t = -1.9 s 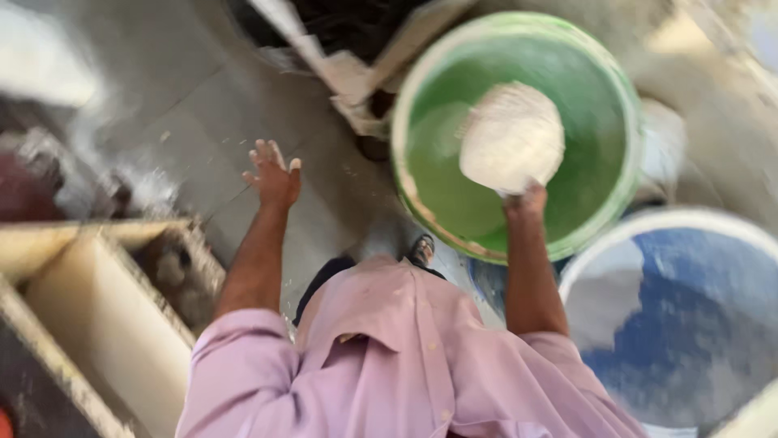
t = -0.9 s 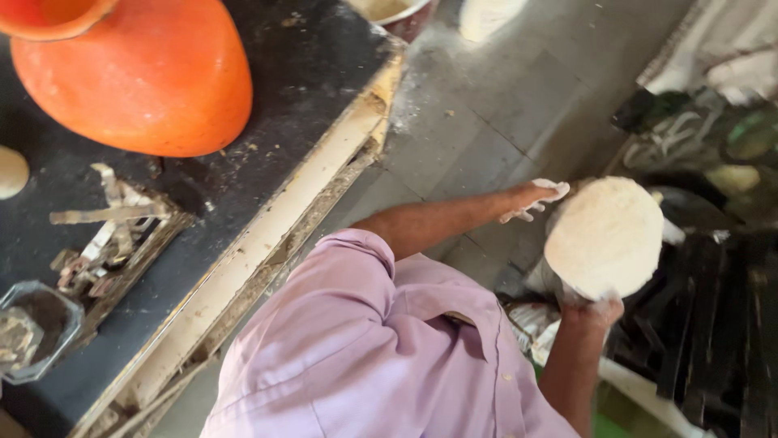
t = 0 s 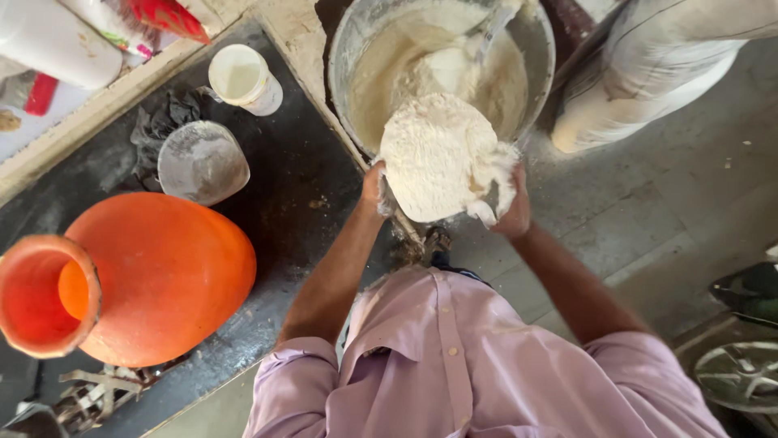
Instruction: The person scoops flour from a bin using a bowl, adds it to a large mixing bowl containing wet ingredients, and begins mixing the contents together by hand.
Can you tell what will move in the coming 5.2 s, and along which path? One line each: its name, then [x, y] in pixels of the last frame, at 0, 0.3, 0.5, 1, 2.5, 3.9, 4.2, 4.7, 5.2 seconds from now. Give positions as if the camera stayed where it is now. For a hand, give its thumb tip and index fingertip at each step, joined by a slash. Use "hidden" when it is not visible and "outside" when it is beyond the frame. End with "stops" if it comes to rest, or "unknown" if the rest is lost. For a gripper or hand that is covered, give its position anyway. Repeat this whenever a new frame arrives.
white flour scoop bowl: [438, 158] [412, 127] [397, 83] [412, 64] outside outside outside outside hidden
left hand: [389, 165]/[409, 150] [358, 114]/[378, 122] [347, 66]/[355, 82] [353, 60]/[363, 71] outside outside outside outside outside
right hand: [473, 198]/[485, 171] [447, 158]/[446, 142] [435, 110]/[429, 109] [445, 73]/[439, 75] outside outside outside outside outside

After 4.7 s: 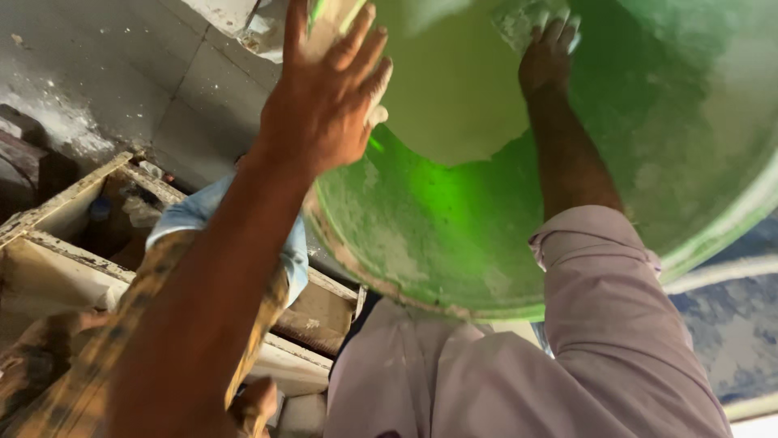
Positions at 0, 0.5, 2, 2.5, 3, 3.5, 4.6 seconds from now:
white flour scoop bowl: [530, 24] hidden [410, 105] [422, 97] [489, 99] [490, 181] outside
left hand: [374, 117]/[384, 60] [364, 119]/[363, 91] [378, 115]/[379, 81] [382, 100]/[379, 36] [258, 114]/[156, 45] unknown
right hand: [537, 49]/[541, 25] [520, 45]/[531, 29] [415, 100]/[413, 77] [474, 110]/[461, 84] [572, 133]/[553, 93] [544, 230]/[526, 141] outside

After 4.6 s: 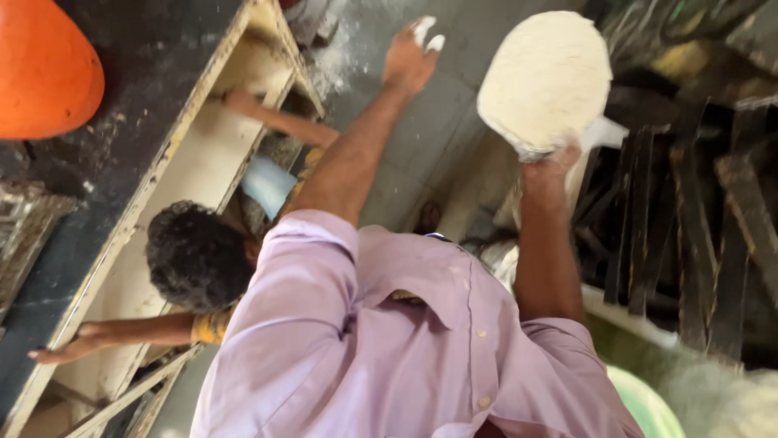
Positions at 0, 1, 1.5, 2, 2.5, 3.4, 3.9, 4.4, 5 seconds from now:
white flour scoop bowl: [545, 85] outside outside outside outside outside stops
left hand: [438, 48]/[428, 26] outside outside outside outside outside outside outside outside
right hand: [570, 134]/[556, 94] outside outside outside outside outside outside outside outside

